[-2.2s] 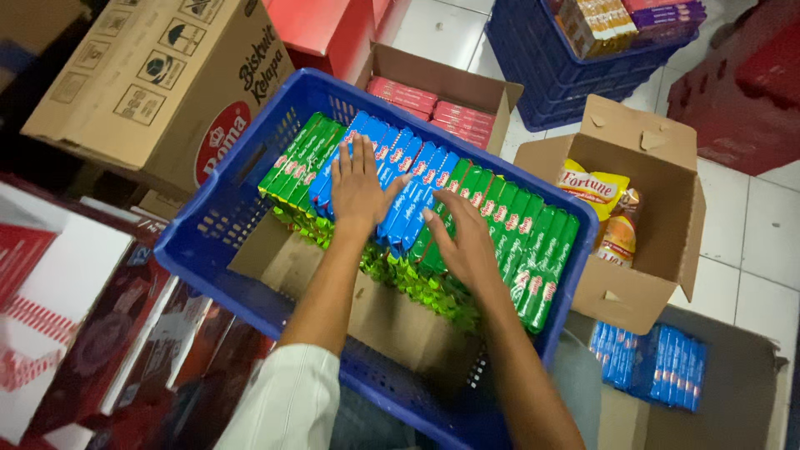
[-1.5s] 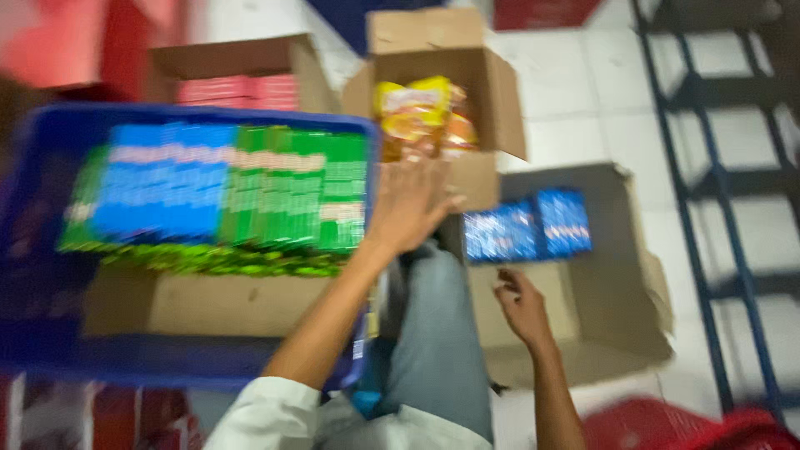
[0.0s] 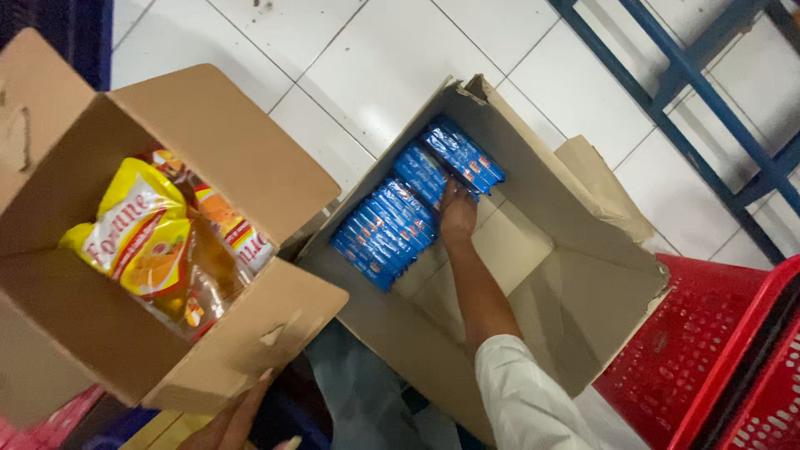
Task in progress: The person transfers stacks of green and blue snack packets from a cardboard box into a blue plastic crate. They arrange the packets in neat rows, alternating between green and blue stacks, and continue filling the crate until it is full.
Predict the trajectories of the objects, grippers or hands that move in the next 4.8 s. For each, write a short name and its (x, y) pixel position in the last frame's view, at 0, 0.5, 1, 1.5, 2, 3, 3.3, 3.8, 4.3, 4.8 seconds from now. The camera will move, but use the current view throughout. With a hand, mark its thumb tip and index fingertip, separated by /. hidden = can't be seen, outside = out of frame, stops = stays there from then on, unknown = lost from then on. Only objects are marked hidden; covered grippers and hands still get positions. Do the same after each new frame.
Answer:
stack of blue Tango wafer packets: (422, 172) (423, 268) outside outside outside outside outside outside outside outside
left hand: (292, 431)/(267, 375) (288, 449)/(271, 385) outside outside outside outside outside outside outside outside
right hand: (441, 200)/(452, 178) (430, 300)/(435, 268) outside outside outside outside outside outside outside outside

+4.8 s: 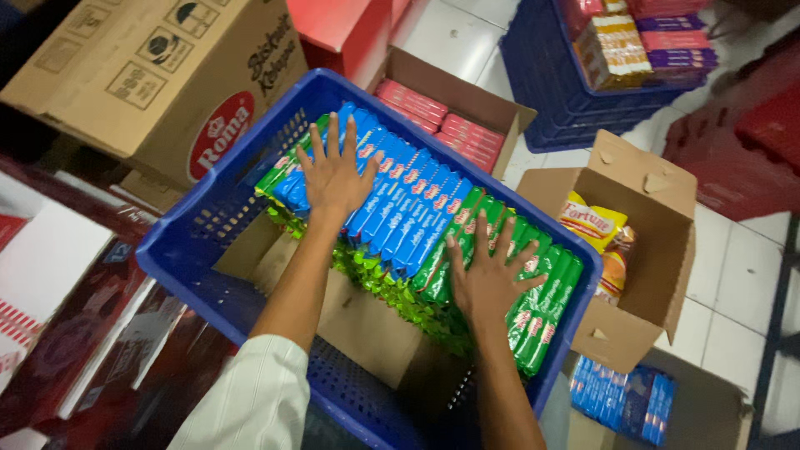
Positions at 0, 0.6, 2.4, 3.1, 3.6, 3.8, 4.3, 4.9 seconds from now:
stack of blue Tango wafer packets: (319, 162) (332, 148) stops
stack of blue Tango wafer packets: (658, 408) (658, 408) (661, 416) (654, 418) (667, 403) (666, 386) (474, 278) (243, 146)
left hand: (377, 156)/(349, 122) (422, 191)/(407, 155) (452, 265)/(466, 255) (539, 333)/(559, 318) (610, 351)/(621, 337) (623, 393)/(630, 362) (477, 366)/(449, 285) (250, 210)/(196, 148)
right hand: (452, 241)/(483, 216) (486, 255)/(526, 239) (630, 427)/(667, 442) (632, 421)/(644, 433) (661, 437)/(663, 427) (662, 441)/(671, 417) (497, 342)/(491, 295) (368, 221)/(380, 180)

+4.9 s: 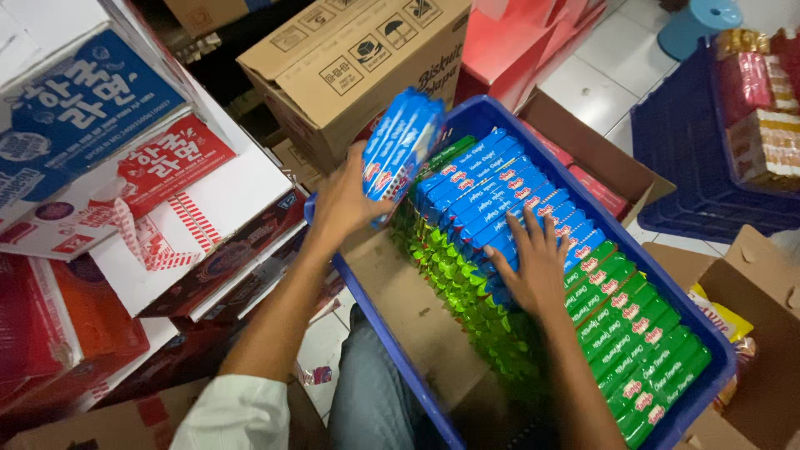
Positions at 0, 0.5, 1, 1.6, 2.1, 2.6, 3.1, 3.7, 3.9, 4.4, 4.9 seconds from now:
stack of blue Tango wafer packets: (400, 153) (425, 154) (428, 154) (424, 159) (410, 165) (411, 168) (408, 163) (415, 167) (415, 168) (418, 165) (423, 160)
left hand: (391, 207)/(367, 145) (400, 208)/(393, 141) (399, 204)/(403, 137) (387, 185)/(390, 142) (376, 196)/(414, 160) (389, 197)/(428, 152) (388, 202)/(385, 139) (393, 207)/(404, 164) (392, 206)/(406, 167) (398, 200)/(397, 147) (399, 197)/(410, 146)

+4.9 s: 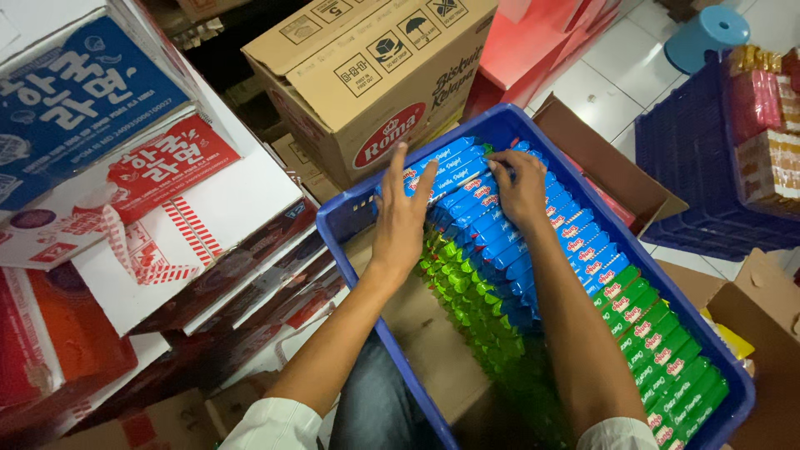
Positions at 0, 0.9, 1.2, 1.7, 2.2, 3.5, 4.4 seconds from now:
blue plastic crate of snack packets: (528, 297) (528, 297) (528, 297) (528, 297) (528, 297) (506, 324) (481, 321)
stack of blue Tango wafer packets: (440, 172) (441, 171) (445, 166) (472, 152) (475, 149) (444, 177) (444, 177)
left hand: (415, 212)/(431, 160) (405, 192)/(380, 203) (425, 177)/(393, 192) (468, 151)/(426, 165) (463, 153)/(428, 166) (340, 209)/(338, 197) (327, 212)/(327, 194)
right hand: (490, 161)/(486, 157) (504, 182)/(515, 159) (499, 208)/(511, 179) (505, 202)/(518, 175) (497, 220)/(509, 190) outside outside/(679, 449)

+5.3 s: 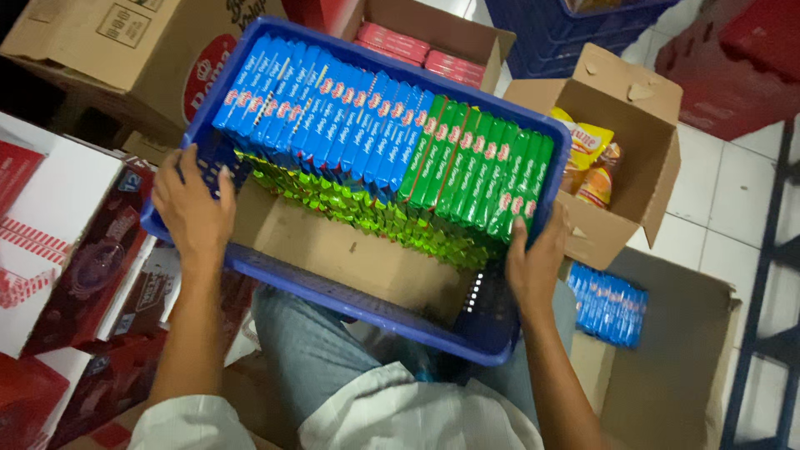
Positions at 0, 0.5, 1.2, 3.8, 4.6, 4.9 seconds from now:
blue plastic crate of snack packets: (362, 194) (350, 170) stops
stack of blue Tango wafer packets: hidden hidden hidden (662, 294) (599, 295) (598, 290)
left hand: (226, 173)/(193, 147) (410, 223)/(408, 183) (497, 260)/(531, 199) unknown
right hand: (518, 221)/(553, 203) (606, 302)/(622, 288) (577, 370)/(577, 360) (652, 303)/(654, 302) (580, 304)/(594, 316) (572, 285)/(612, 303)

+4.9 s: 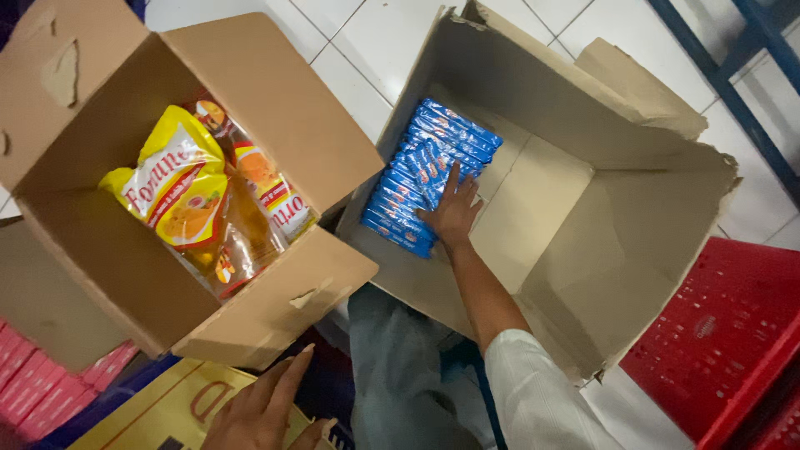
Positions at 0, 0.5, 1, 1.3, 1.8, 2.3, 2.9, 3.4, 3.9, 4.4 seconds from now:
stack of blue Tango wafer packets: (434, 177) (444, 237) outside outside outside outside outside outside outside (313, 435)
left hand: (327, 425)/(308, 347) (321, 421)/(305, 354) outside outside outside outside outside outside outside/(309, 445) (301, 449)/(296, 417)
right hand: (412, 209)/(460, 167) (429, 246)/(446, 225) outside outside outside outside outside outside outside outside

